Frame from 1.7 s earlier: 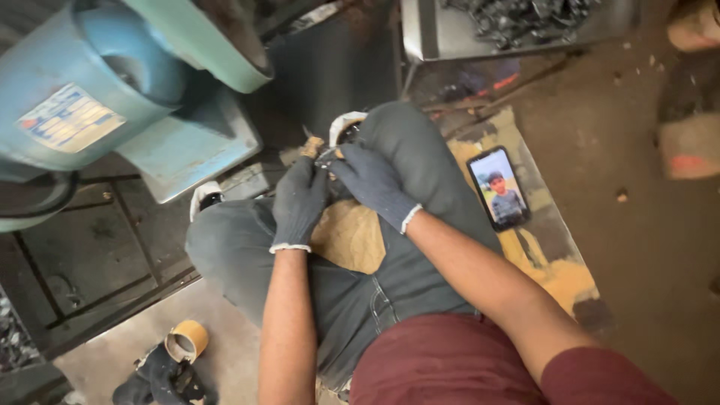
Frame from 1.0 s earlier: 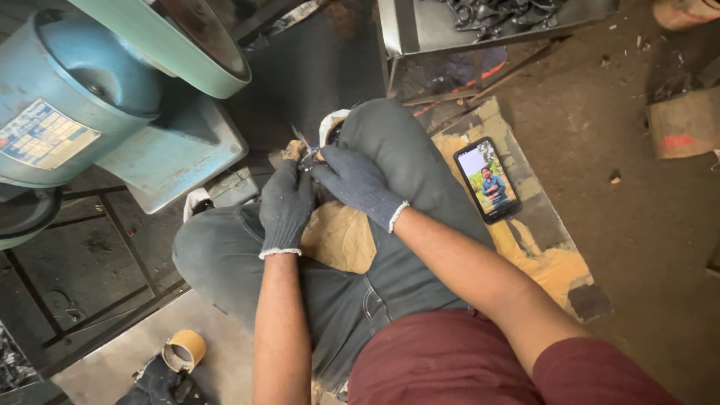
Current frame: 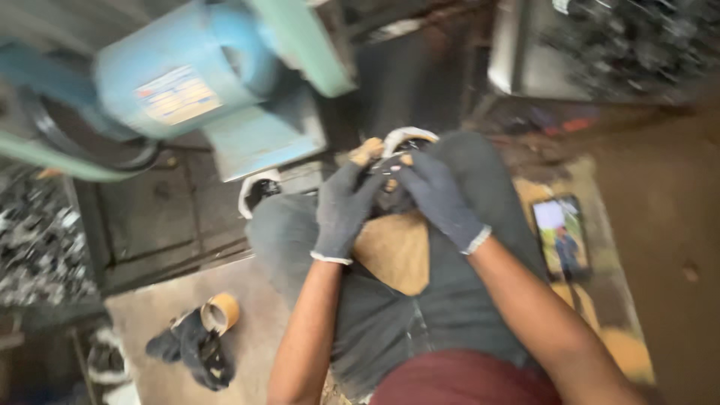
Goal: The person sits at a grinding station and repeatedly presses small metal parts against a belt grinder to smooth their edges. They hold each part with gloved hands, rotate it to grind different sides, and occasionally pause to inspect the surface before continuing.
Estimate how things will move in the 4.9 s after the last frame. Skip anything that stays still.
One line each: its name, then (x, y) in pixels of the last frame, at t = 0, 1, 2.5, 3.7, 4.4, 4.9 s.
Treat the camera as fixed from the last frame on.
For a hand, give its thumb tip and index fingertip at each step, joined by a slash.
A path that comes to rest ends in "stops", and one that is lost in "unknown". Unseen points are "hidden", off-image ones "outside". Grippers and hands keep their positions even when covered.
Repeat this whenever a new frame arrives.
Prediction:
small forked metal part: (388, 166) (378, 95) (374, 125) (371, 113) (380, 146) (385, 148)
left hand: (383, 169)/(373, 143) (369, 96)/(372, 99) (359, 122)/(359, 123) (366, 122)/(365, 114) (374, 162)/(365, 144) (362, 156)/(365, 151)
right hand: (396, 167)/(390, 160) (390, 99)/(389, 92) (382, 127)/(386, 122) (379, 121)/(391, 122) (385, 151)/(385, 151) (381, 156)/(385, 152)

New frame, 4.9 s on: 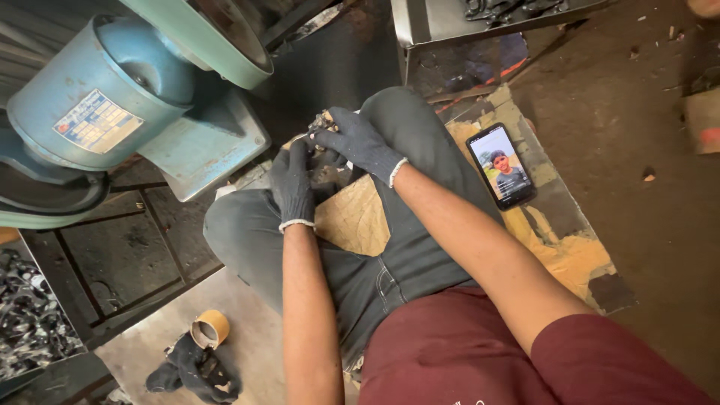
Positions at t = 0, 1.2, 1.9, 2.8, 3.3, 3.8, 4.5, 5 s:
small forked metal part: (317, 128) (316, 135) (281, 110) (295, 97) (314, 95) (307, 129) (315, 141) (318, 141)
left hand: (298, 141)/(302, 137) (311, 148)/(319, 149) (277, 112)/(280, 123) (297, 101)/(302, 115) (302, 102)/(297, 88) (308, 142)/(301, 129) (307, 141)/(317, 136) (309, 142)/(323, 145)
right hand: (315, 136)/(319, 132) (315, 141)/(331, 136) (292, 105)/(292, 104) (304, 83)/(303, 86) (325, 107)/(324, 89) (318, 142)/(315, 128) (318, 161)/(298, 136) (322, 157)/(306, 141)

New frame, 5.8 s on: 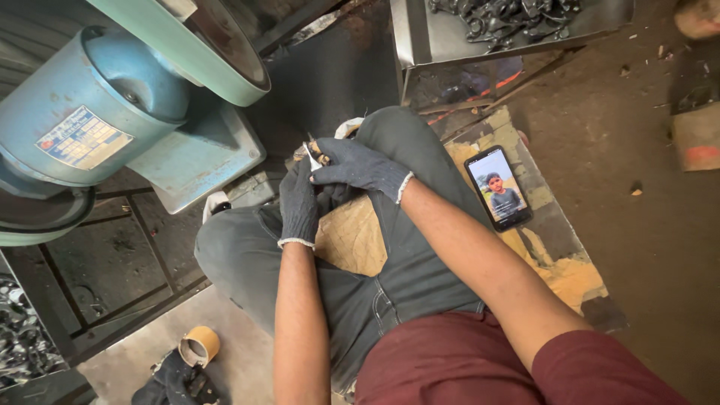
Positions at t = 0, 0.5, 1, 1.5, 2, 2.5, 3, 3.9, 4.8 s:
small forked metal part: (313, 159) (343, 143) (333, 153) (333, 146) (301, 153) (289, 112) (287, 117) (292, 122) (302, 104)
left hand: (306, 160)/(320, 159) (337, 181)/(349, 186) (375, 217)/(370, 174) (298, 167)/(307, 159) (287, 153)/(303, 150) (286, 121)/(301, 122) (278, 122)/(285, 125) (281, 124)/(292, 122) (286, 124)/(294, 122)
right hand: (313, 180)/(303, 161) (346, 104)/(340, 85) (328, 135)/(317, 120) (332, 128)/(320, 111) (308, 168)/(286, 144) (284, 114)/(277, 112) (289, 134)/(272, 112) (292, 132)/(277, 122) (307, 115)/(297, 96)

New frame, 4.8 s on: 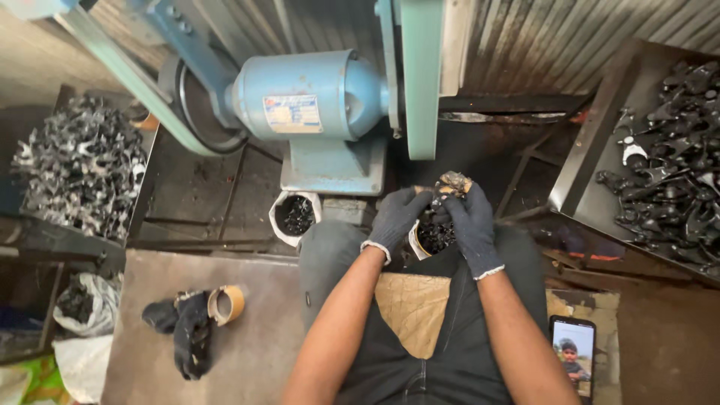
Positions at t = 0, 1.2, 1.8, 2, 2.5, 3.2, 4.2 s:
small forked metal part: hidden hidden (428, 212) (435, 219) (440, 226) (436, 230) hidden
left hand: (428, 194)/(432, 194) (466, 242)/(457, 236) (435, 238)/(433, 229) (440, 238)/(438, 224) (434, 230)/(434, 213) (432, 235)/(431, 220) (443, 234)/(441, 216)
right hand: (447, 197)/(448, 178) (604, 179)/(621, 157) (432, 243)/(436, 221) (433, 247)/(446, 220) (437, 241)/(445, 233) (434, 240)/(441, 237) (589, 361)/(622, 355)

